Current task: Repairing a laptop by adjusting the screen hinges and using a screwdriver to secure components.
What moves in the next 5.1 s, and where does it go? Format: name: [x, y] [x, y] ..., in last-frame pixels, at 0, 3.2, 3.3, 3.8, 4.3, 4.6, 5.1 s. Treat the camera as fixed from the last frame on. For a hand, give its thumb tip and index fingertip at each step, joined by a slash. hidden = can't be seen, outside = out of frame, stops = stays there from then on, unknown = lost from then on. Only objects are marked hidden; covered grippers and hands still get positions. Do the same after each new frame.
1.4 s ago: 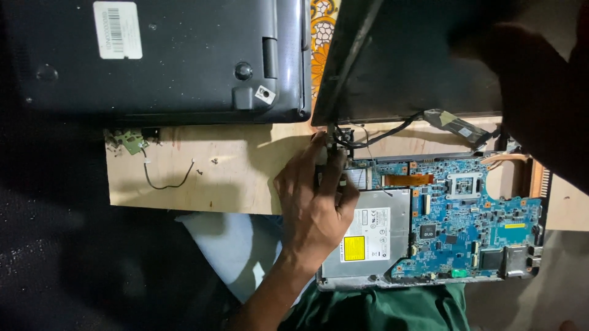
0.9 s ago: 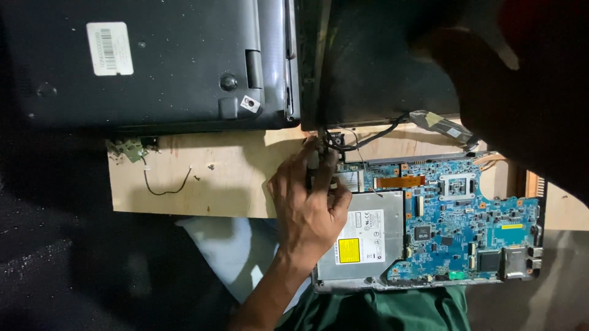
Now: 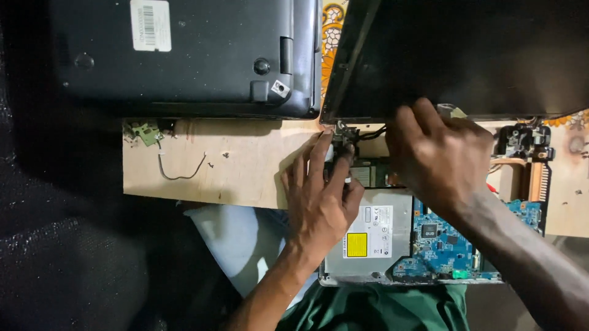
open laptop with exposed blue motherboard: [442, 101] [442, 194] [430, 193] [400, 213] [407, 209] [412, 209] [414, 210]
left hand: [353, 177]/[350, 153] [313, 173]/[310, 159] [314, 178]/[311, 169] [324, 212]/[314, 214] [317, 206]/[313, 205] [316, 205]/[315, 196] [321, 204]/[313, 215]
right hand: [401, 121]/[403, 130] [450, 71]/[550, 161] unknown

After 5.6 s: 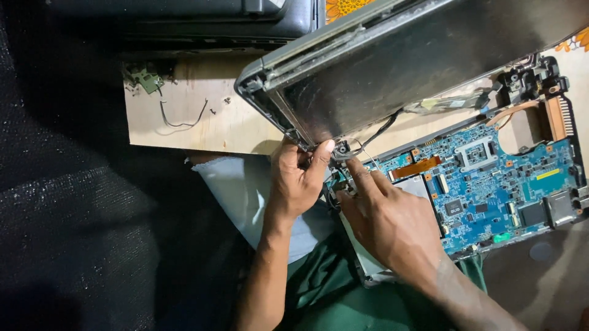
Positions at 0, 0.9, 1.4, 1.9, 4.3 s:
left hand: [330, 145]/[326, 131] [334, 149]/[329, 137] [335, 145]/[331, 139] [335, 144]/[333, 136] [228, 109]/[227, 97]

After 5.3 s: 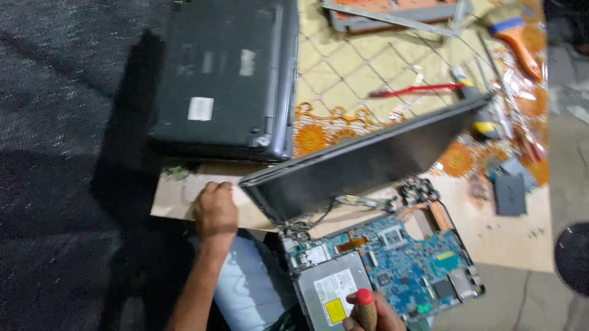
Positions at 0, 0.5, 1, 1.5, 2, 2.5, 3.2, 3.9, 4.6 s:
red screwdriver with tan grip: [365, 308] [360, 311] [381, 309] [411, 298] [420, 295] [434, 308] [432, 312] outside [428, 326]
left hand: [222, 197]/[232, 190] [223, 196]/[223, 190] [230, 199]/[221, 212] [232, 212]/[229, 210] [282, 260]/[280, 257] [328, 280]/[330, 277] [335, 285]/[338, 281] stops
right hand: [340, 318]/[346, 299] [344, 320]/[348, 294] [363, 316]/[365, 293] [396, 309]/[393, 281] [427, 299]/[427, 267] [455, 321]/[454, 289] [444, 324]/[448, 299] outside/[443, 330] outside/[450, 317]

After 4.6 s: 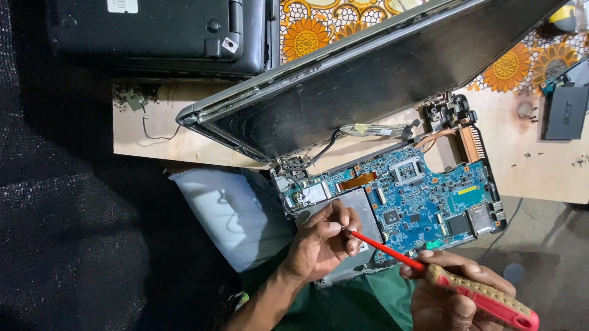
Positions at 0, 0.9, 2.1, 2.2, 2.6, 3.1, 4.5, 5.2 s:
red screwdriver with tan grip: [444, 278] [453, 278] [436, 293] [432, 297] [417, 300] [415, 288] [331, 195] [281, 184]
small screw: [346, 230] [352, 236] [353, 231] [353, 231] [347, 234] [344, 223] [270, 176] [239, 177]
left hand: [339, 229]/[341, 226] [343, 234]/[360, 235] [347, 233]/[356, 232] [346, 231]/[354, 230] [341, 231]/[349, 231] [336, 226]/[347, 219] [288, 186]/[291, 191] [275, 182]/[282, 196]
right hand: [464, 293]/[473, 269] [482, 295]/[484, 267] [457, 295]/[467, 284] [463, 301]/[448, 285] [437, 310]/[429, 290] [415, 305]/[443, 279] [323, 198]/[358, 176] [292, 200]/[292, 189]

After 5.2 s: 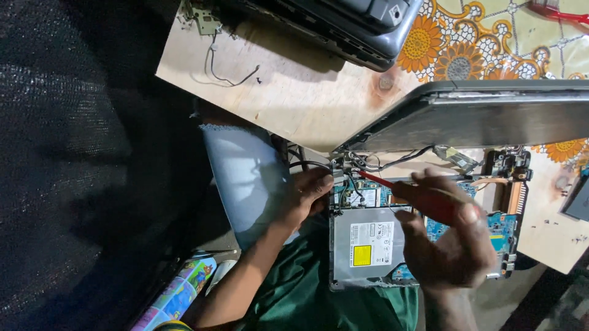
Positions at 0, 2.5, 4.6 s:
red screwdriver with tan grip: [419, 198] [402, 206] [508, 295]
left hand: [332, 176]/[329, 191] [332, 180]/[327, 190] [364, 265]/[388, 263]
right hand: [407, 214]/[465, 215] [445, 238]/[446, 194] [554, 326]/[583, 320]

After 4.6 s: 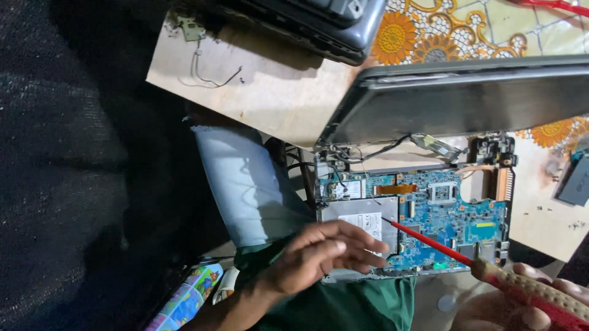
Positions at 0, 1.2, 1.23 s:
red screwdriver with tan grip: [492, 273] [464, 295] [462, 295]
left hand: [346, 246]/[369, 243] [369, 245]/[395, 228] [369, 245]/[395, 229]
right hand: [536, 300]/[566, 293] [484, 312]/[535, 313] [480, 320]/[532, 312]

